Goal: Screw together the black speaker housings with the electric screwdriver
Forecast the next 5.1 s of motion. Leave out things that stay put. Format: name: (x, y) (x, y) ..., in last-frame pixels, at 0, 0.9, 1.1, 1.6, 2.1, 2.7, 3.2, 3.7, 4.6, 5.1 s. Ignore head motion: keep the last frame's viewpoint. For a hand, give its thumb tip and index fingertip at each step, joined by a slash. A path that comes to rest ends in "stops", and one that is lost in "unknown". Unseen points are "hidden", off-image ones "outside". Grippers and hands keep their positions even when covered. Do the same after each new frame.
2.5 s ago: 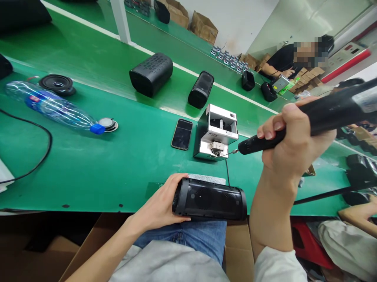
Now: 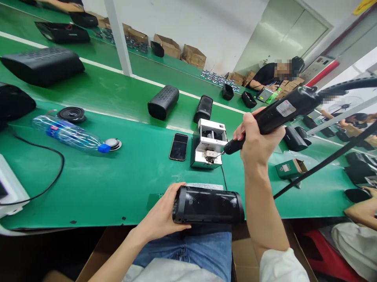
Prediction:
black electric screwdriver: (274, 118) (277, 119) (294, 142) (306, 159) (285, 176) (320, 161) (275, 118) (286, 122) (274, 114) (266, 117)
right hand: (241, 113)/(249, 119) (244, 114)/(252, 124) (270, 131)/(282, 132) (278, 151)/(293, 151) (257, 167)/(269, 169) (280, 151)/(296, 146) (242, 110)/(249, 120) (252, 112)/(260, 125) (243, 104)/(245, 120) (238, 111)/(242, 124)

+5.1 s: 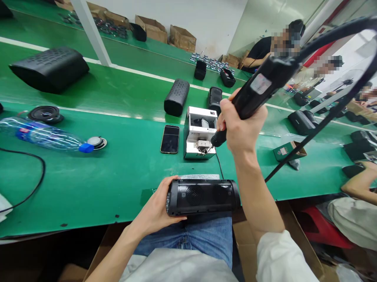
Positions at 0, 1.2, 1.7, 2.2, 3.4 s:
black electric screwdriver: (254, 94) (293, 157) (289, 157) (342, 165) (317, 123)
right hand: (220, 89)/(229, 106) (267, 146)/(268, 155) (263, 150)/(268, 155) (317, 148)/(319, 150) (266, 111)/(280, 116)

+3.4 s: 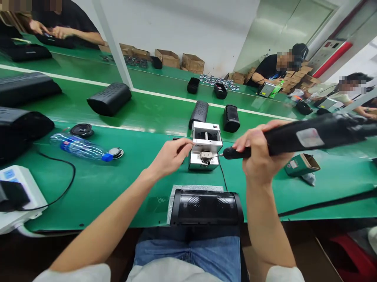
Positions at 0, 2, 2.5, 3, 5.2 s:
black electric screwdriver: (295, 138) (143, 246) (145, 247) hidden hidden
black speaker housing: (207, 208) (199, 209) (200, 208) (205, 204) (206, 204)
left hand: (192, 146)/(195, 148) (193, 216)/(187, 180) (193, 215)/(188, 182) (189, 219)/(185, 181) (188, 218)/(183, 181)
right hand: (252, 127)/(265, 131) (140, 224)/(145, 226) (145, 230)/(146, 230) unknown

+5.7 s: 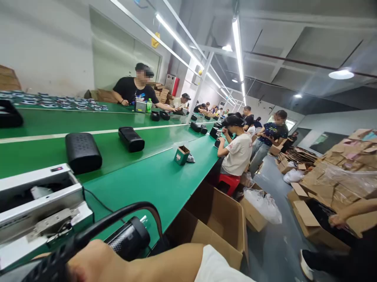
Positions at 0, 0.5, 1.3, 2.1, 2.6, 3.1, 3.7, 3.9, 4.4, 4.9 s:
black electric screwdriver: outside outside (49, 154) (131, 245) (126, 239) (122, 234) (55, 157) (51, 156) (63, 163) (169, 201)

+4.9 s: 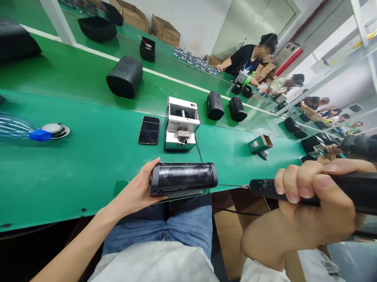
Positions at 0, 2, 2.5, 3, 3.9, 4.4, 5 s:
black electric screwdriver: (315, 189) hidden hidden (232, 170) (230, 183) (220, 182) (217, 184)
black speaker housing: (183, 178) (184, 79) (187, 89) stops
black speaker housing: (125, 76) (125, 76) (140, 76) (131, 74) (181, 178) (180, 177) (178, 177)
left hand: (163, 192)/(159, 159) (173, 85)/(164, 77) (144, 74)/(137, 68) (134, 76)/(133, 81) (153, 194)/(168, 165) (151, 192)/(168, 165) (152, 190)/(167, 164)

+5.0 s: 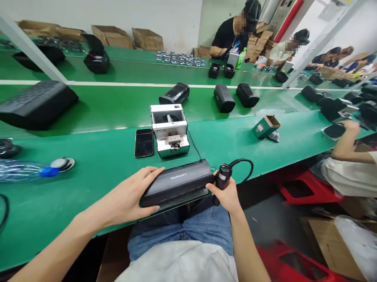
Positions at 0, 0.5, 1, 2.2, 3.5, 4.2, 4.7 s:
black electric screwdriver: (221, 182) (222, 180) (222, 176) (220, 169) (222, 182) (225, 189) (288, 196)
black speaker housing: (177, 183) (179, 186) (172, 190) (186, 177) (176, 193) (176, 200) hidden
left hand: (155, 200)/(165, 172) (156, 200)/(167, 171) (153, 185)/(164, 172) (174, 194)/(176, 166) (159, 198)/(151, 177) (156, 211)/(151, 185) unknown
right hand: (205, 183)/(213, 177) (205, 182)/(210, 170) (207, 177)/(208, 169) (207, 176)/(208, 169) (208, 185)/(206, 168) (215, 200)/(211, 174) (301, 194)/(274, 183)

